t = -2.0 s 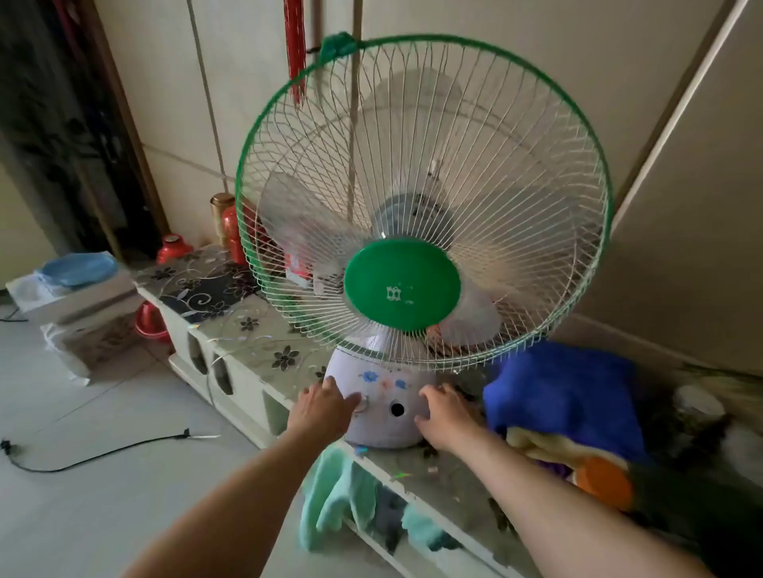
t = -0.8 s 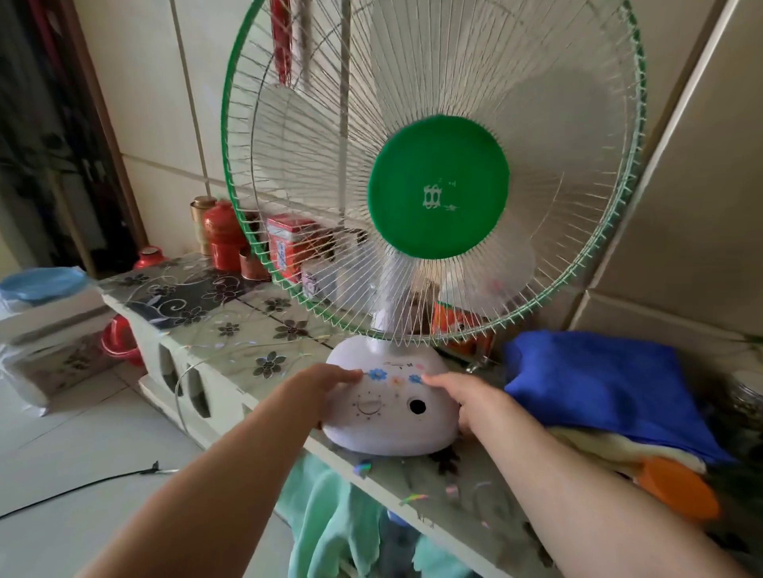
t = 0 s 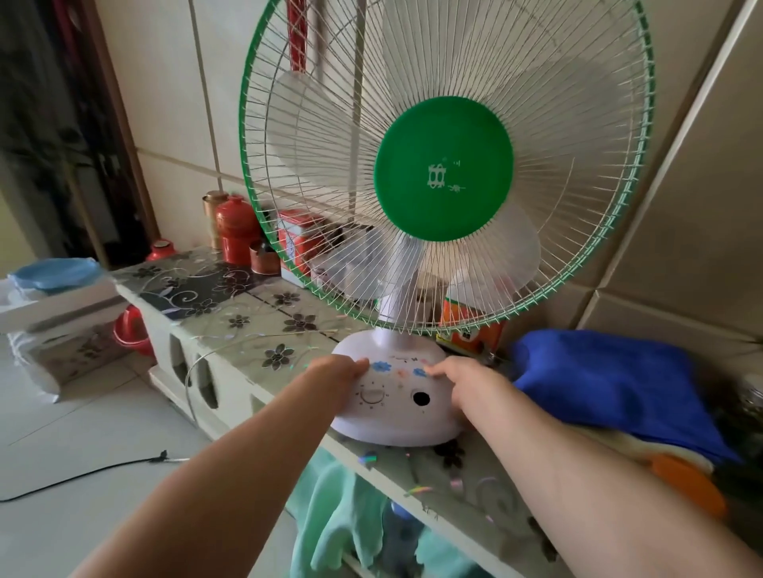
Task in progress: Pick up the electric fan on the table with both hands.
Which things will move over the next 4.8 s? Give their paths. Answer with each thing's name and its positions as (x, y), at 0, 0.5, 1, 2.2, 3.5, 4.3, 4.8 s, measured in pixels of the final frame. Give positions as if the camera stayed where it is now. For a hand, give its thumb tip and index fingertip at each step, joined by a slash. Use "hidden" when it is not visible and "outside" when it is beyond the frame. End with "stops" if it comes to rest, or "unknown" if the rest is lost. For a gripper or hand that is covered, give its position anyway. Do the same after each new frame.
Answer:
green and white electric fan: (423, 203) (404, 172) outside hidden hidden hidden hidden

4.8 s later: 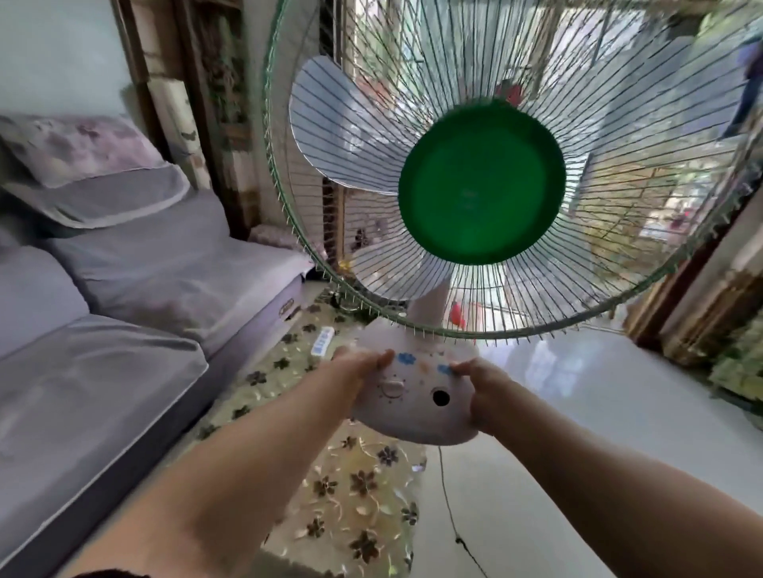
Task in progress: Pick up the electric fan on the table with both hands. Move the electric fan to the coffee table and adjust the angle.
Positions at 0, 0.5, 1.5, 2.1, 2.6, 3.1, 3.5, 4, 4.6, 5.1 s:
green and white electric fan: (471, 218) (417, 246) (360, 384) (357, 422) (357, 414) (358, 410) (354, 412) (335, 436) stops
left hand: (403, 361)/(376, 372) (348, 339)/(339, 347) (318, 439)/(314, 436) (322, 472)/(317, 461) (325, 471)/(319, 463) (328, 469)/(317, 459) (326, 473)/(318, 455) (312, 485)/(308, 465) (239, 454)/(252, 414) (155, 431)/(194, 368)
right hand: (440, 372)/(448, 377) (367, 361)/(372, 369) (335, 461)/(330, 463) (337, 484)/(341, 494) (337, 492)/(337, 506) (342, 495)/(355, 523) (344, 497)/(364, 511) (319, 505)/(339, 516) (222, 470)/(269, 465) (144, 453)/(213, 409)

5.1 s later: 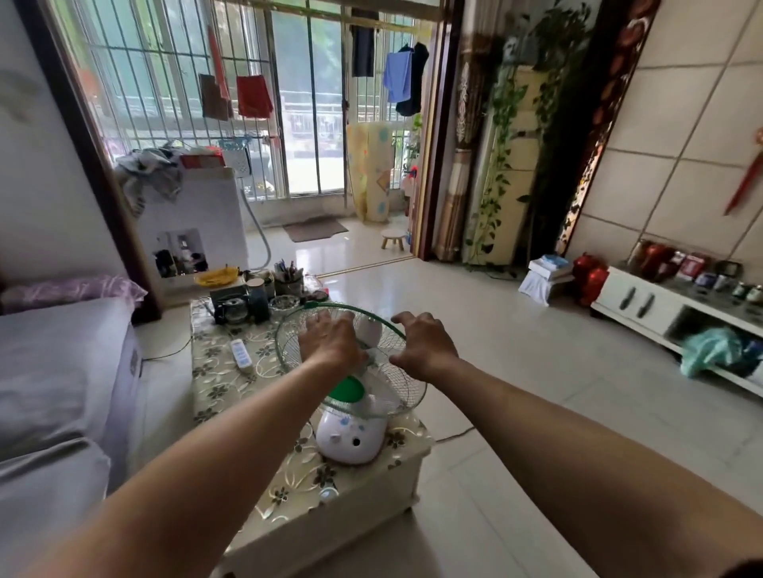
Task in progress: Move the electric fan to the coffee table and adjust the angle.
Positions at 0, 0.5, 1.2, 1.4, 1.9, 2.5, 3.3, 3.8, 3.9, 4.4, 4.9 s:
green and white electric fan: (354, 375) (354, 375) (354, 375) (354, 375) (354, 375) (361, 374) (332, 396) (333, 399) (332, 398) (336, 389) (337, 384)
left hand: (365, 357)/(349, 319) (404, 326)/(383, 296) (407, 289)/(387, 272) (392, 277)/(373, 264) (401, 286)/(372, 273) (391, 315)/(363, 305) (361, 335)/(344, 319) stops
right hand: (386, 357)/(396, 319) (427, 322)/(427, 286) (433, 277)/(420, 252) (423, 266)/(408, 242) (410, 268)/(390, 250) (401, 313)/(381, 303) (378, 360)/(378, 363) (367, 353)/(362, 360) (366, 356)/(360, 359) (370, 365)/(367, 364) (365, 361)/(361, 364)

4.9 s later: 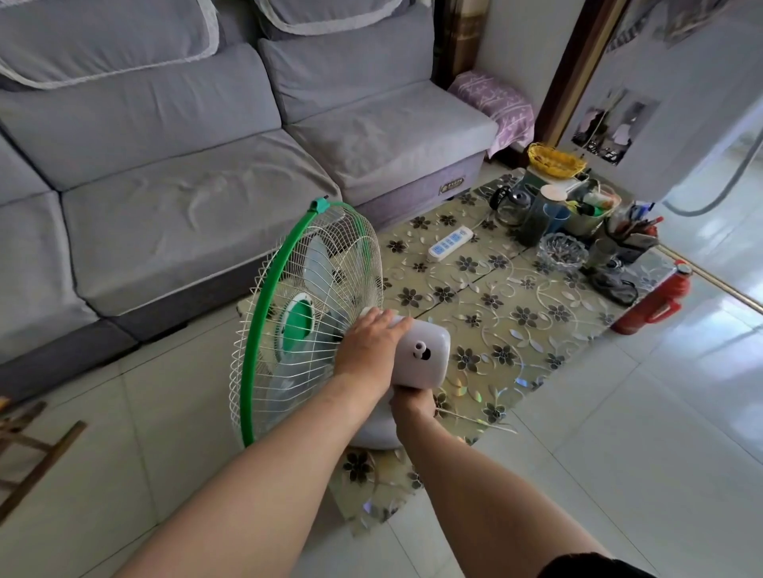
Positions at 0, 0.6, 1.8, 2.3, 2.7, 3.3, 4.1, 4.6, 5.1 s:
green and white electric fan: (333, 340) (334, 340) (359, 346) (359, 346) (359, 346) (365, 350) (372, 324) (427, 251) (433, 239)
left hand: (384, 334)/(408, 303) (381, 337)/(409, 303) (460, 410)/(410, 383) (490, 407)/(442, 406) (461, 389)/(422, 399) (422, 370)/(385, 386) (417, 364)/(387, 375) (455, 314)/(427, 308) (455, 303)/(431, 296)
right hand: (397, 375)/(400, 372) (399, 380)/(401, 380) (496, 376)/(482, 342) (498, 374)/(479, 350) (457, 367)/(435, 342) (410, 383)/(398, 362) (413, 369)/(411, 348) (446, 307)/(442, 286) (444, 292)/(447, 277)

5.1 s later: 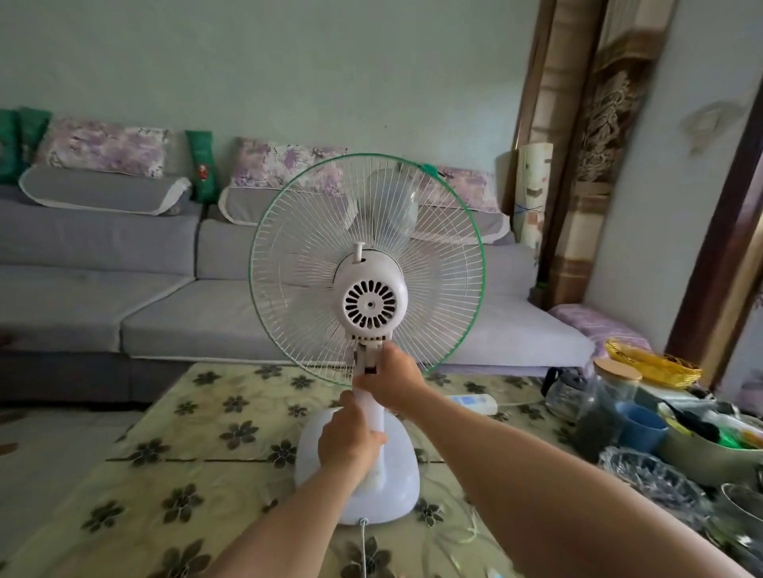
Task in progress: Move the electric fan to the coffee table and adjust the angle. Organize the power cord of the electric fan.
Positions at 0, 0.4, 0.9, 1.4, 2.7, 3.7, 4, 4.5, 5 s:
black and white power cord with plug: (364, 551) (364, 551) (364, 551) outside (593, 545) hidden hidden hidden hidden
left hand: (383, 430)/(352, 400) (377, 428)/(347, 400) (359, 432)/(340, 408) outside/(367, 571) (418, 523)/(445, 517) (489, 256)/(483, 285) outside (490, 89)/(450, 144) outside
right hand: (356, 381)/(371, 365) (350, 378)/(368, 360) (369, 391)/(376, 382) (380, 562)/(369, 567) (518, 553)/outside outside outside outside outside

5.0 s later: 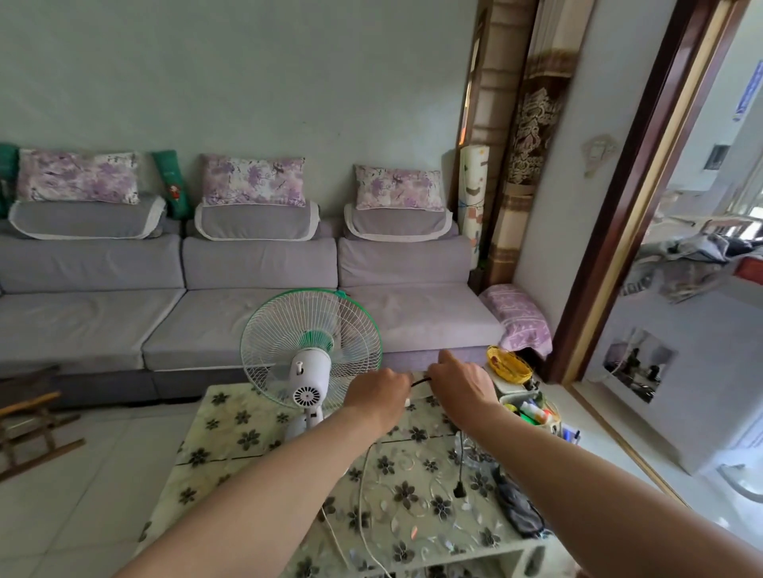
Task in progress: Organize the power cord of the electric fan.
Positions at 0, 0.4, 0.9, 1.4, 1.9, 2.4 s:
black and white power cord with plug: (415, 383) (405, 407) (404, 470) (386, 455) (419, 396) (452, 351)
left hand: (393, 388)/(396, 385) (357, 423)/(362, 420) (402, 434)/(396, 418) (410, 386)/(412, 397) (427, 354)/(426, 361) (451, 342)/(450, 346)
right hand: (439, 380)/(437, 378) (482, 361)/(470, 354) (449, 344)/(439, 341) (425, 345)/(420, 341) (433, 324)/(431, 319) (445, 316)/(441, 312)

